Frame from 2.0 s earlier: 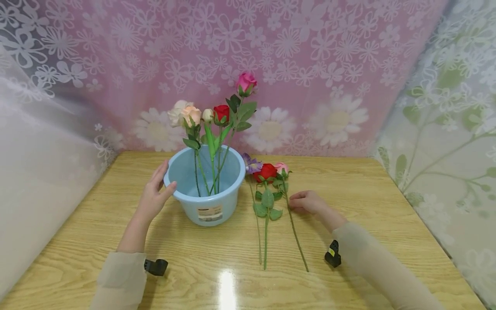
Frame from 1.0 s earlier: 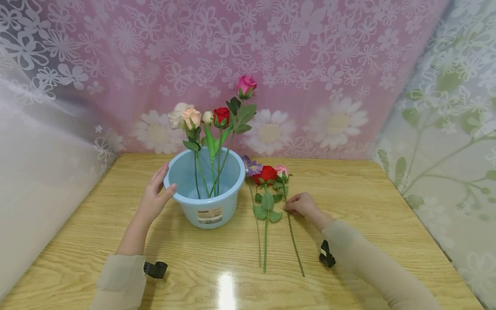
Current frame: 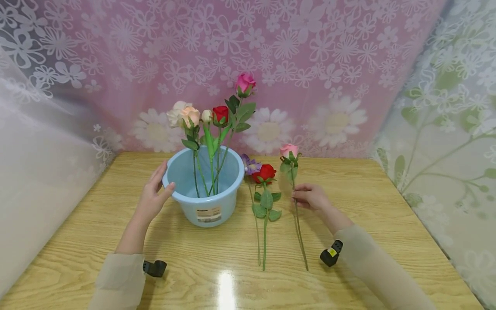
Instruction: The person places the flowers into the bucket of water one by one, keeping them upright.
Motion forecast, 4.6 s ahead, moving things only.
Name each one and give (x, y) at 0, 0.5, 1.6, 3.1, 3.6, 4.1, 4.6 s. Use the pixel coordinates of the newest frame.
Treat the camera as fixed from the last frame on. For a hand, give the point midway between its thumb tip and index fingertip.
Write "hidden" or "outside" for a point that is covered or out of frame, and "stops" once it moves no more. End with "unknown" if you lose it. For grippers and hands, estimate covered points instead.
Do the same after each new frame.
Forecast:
light pink rose: (294, 188) (296, 176) (276, 139) (266, 109) (239, 124) (214, 138) (199, 152)
right hand: (298, 191) (299, 180) (278, 143) (267, 111) (243, 123) (218, 145) (204, 158)

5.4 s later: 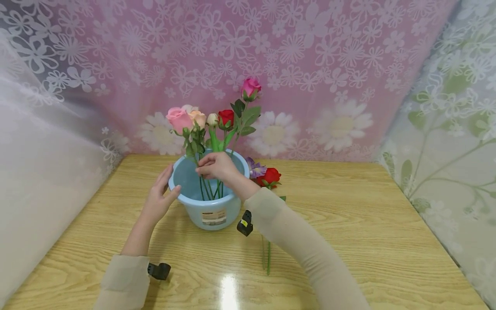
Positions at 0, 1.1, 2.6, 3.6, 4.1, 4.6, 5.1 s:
large red rose: (270, 245) (270, 245) (270, 245) (270, 245) (270, 245) (270, 245) (269, 210)
right hand: (202, 168) (223, 163) (280, 191) (283, 206) (285, 217) (279, 226) (272, 229)

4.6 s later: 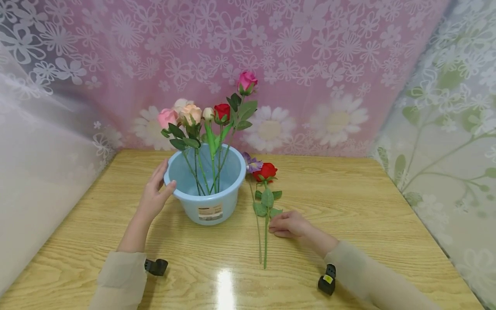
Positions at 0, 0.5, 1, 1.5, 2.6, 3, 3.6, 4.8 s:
large red rose: (267, 206) (267, 206) (267, 206) (272, 204) (288, 172) (288, 154) (276, 121) (238, 135)
right hand: (275, 221) (269, 224) (270, 224) (275, 222) (288, 192) (286, 177) (269, 145) (238, 156)

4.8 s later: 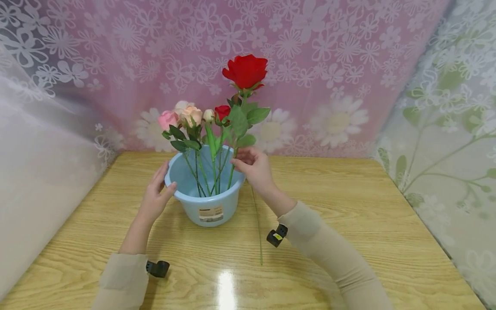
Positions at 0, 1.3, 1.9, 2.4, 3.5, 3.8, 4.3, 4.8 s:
large red rose: (239, 136) (232, 162) stops
purple iris: (255, 201) (255, 201) (255, 201) (255, 201) (255, 201) (255, 200) (256, 200) (268, 190)
right hand: (238, 157) (245, 166) (262, 171) (268, 185) (262, 203) (260, 205) (262, 206) (273, 196)

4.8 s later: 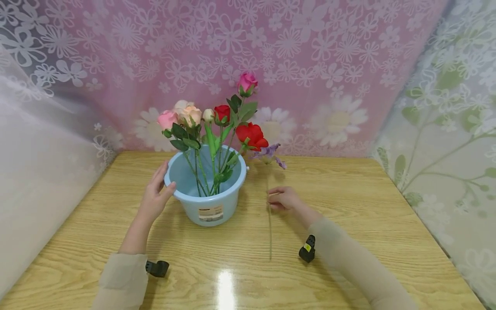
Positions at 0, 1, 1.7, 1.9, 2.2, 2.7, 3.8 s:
purple iris: (268, 189) (290, 159) (285, 106) (279, 97) (263, 95) (221, 131) (180, 159)
right hand: (272, 196) (291, 169) (278, 130) (270, 121) (254, 119) (222, 148) (202, 173)

